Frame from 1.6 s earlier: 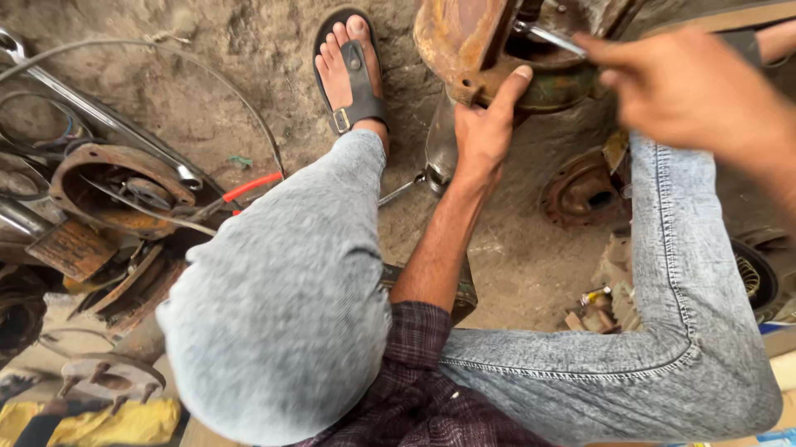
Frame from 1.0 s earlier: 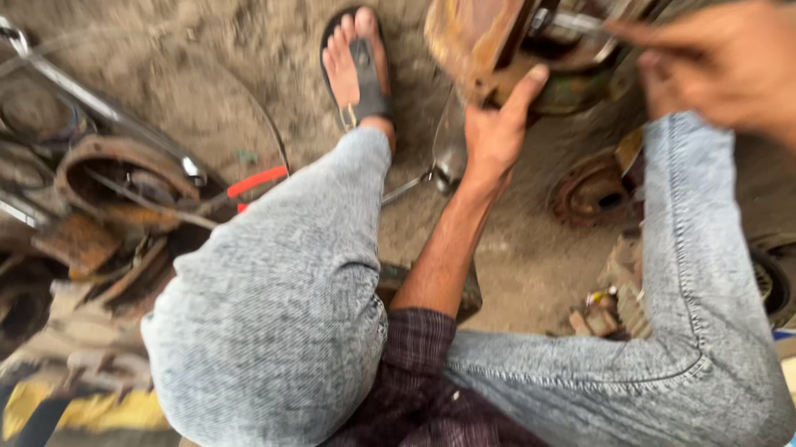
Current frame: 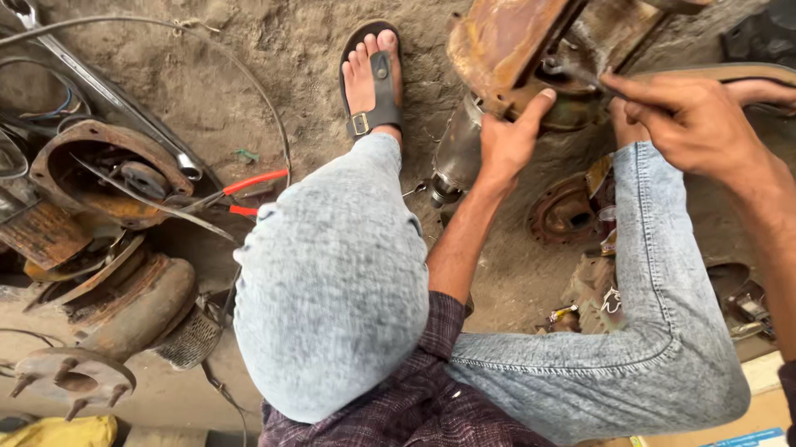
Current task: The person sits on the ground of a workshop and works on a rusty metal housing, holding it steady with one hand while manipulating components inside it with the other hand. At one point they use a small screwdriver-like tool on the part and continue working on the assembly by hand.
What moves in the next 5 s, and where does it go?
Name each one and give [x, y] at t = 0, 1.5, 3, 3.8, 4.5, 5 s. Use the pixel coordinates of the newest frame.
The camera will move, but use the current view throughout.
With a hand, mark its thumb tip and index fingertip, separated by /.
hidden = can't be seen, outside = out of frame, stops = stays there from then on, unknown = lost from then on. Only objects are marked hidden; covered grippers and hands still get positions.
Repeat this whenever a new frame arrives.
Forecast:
rusty metal pump housing: [547, 56] [537, 57] [495, 74] [514, 93] [532, 74] [516, 94]
small steel wrench: [587, 78] [589, 46] [545, 75] [558, 79] [578, 75] hidden
left hand: [548, 93]/[534, 83] [546, 91]/[539, 90] [522, 104]/[517, 105] [525, 109]/[508, 96] [539, 103]/[527, 93] [533, 108]/[519, 97]
right hand: [628, 110]/[605, 78] [625, 112]/[623, 66] [545, 134]/[553, 123] [615, 99]/[576, 80] [640, 110]/[599, 74] [606, 109]/[579, 83]

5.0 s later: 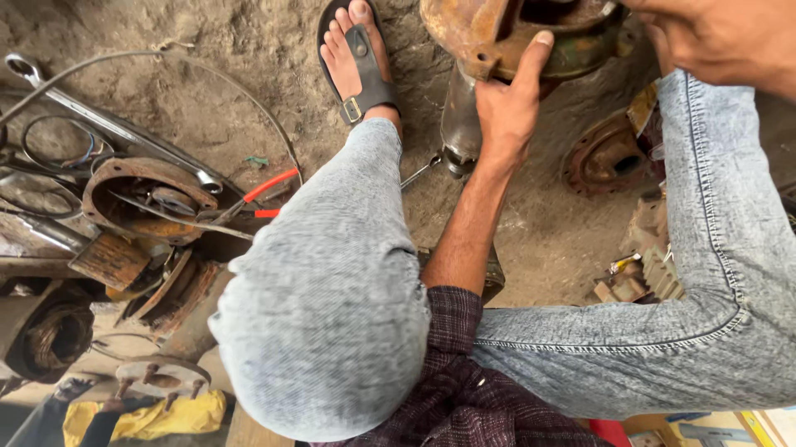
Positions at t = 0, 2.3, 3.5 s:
right hand: [640, 24]/outside [593, 57]/[586, 27] [635, 57]/[625, 21]

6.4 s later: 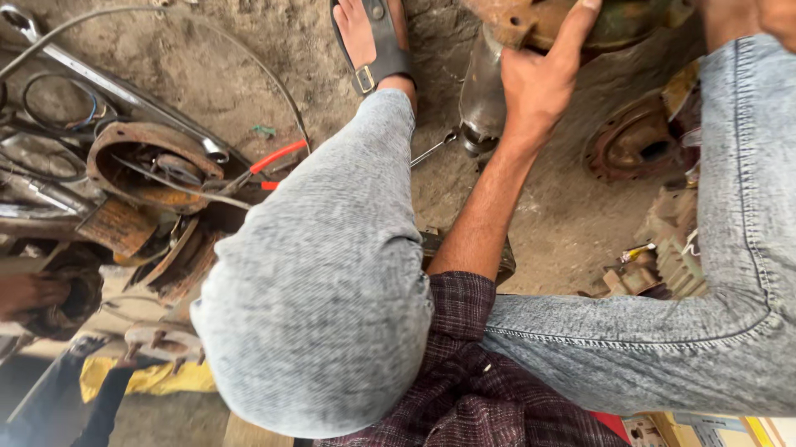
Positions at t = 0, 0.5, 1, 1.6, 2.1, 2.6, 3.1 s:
rusty metal pump housing: [566, 17] [570, 16] [572, 6] outside [560, 10] [550, 10] [554, 7]
left hand: [589, 7]/[581, 11] [577, 6]/[570, 12] outside/[588, 1] outside/[599, 3] [586, 12]/[574, 5] [568, 13]/outside [577, 8]/outside

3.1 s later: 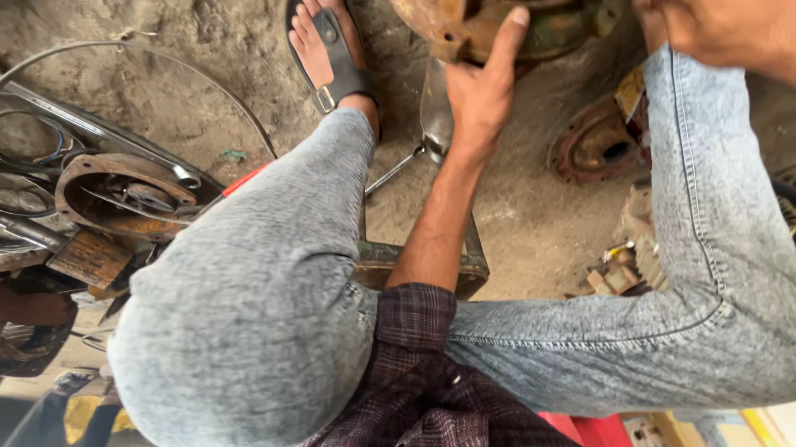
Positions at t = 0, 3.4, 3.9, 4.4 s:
right hand: [642, 6]/[635, 12] outside/[659, 0] unknown

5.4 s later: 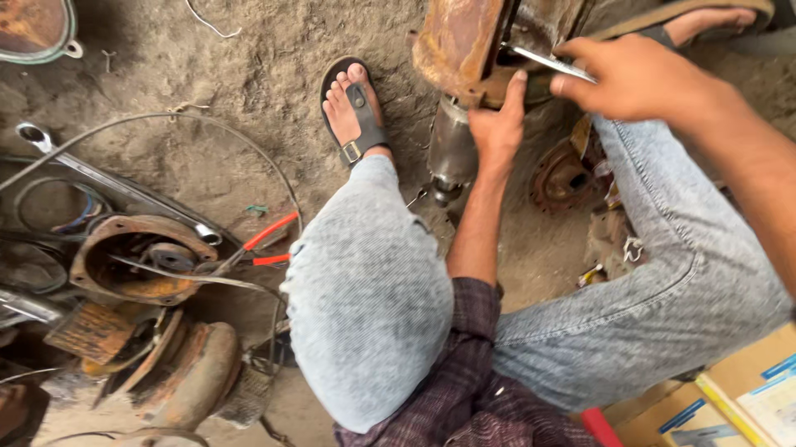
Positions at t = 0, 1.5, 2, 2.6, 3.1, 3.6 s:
rusty metal pump housing: [498, 43] [477, 82] [477, 80] [484, 33] [488, 73] [491, 72]
small steel wrench: [552, 63] hidden hidden [681, 51] hidden hidden
left hand: [520, 76]/[511, 74] [494, 91]/[467, 78] [494, 88]/[469, 76] [492, 69]/[470, 61] [508, 80]/[491, 77] [524, 80]/[518, 82]

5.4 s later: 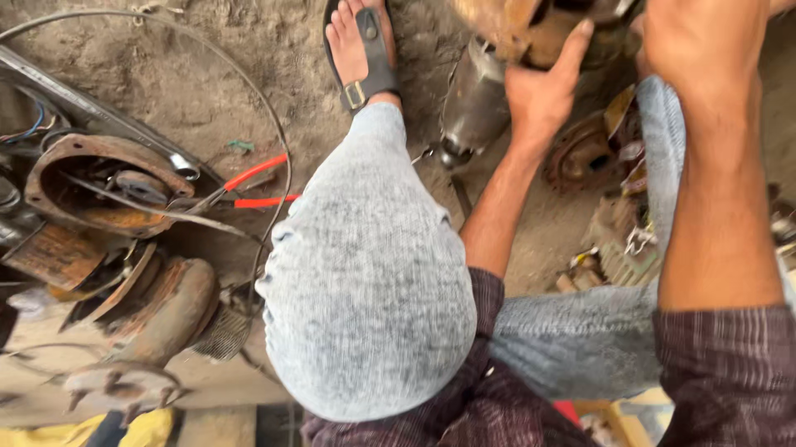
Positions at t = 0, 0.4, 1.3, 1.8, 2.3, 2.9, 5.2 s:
rusty metal pump housing: [541, 22] [542, 18] [538, 20] [490, 11] [538, 16] stops
left hand: [583, 28]/[575, 48] [582, 33]/[576, 43] [578, 33]/[570, 42] [563, 57]/[554, 53] [580, 31]/[572, 39] [584, 30]/[574, 37] [574, 27]/[567, 37]
right hand: [668, 1]/[662, 12] [692, 9]/[685, 17] [638, 16]/[639, 17] outside outside [694, 33]/[676, 11] [689, 17]/[675, 9]

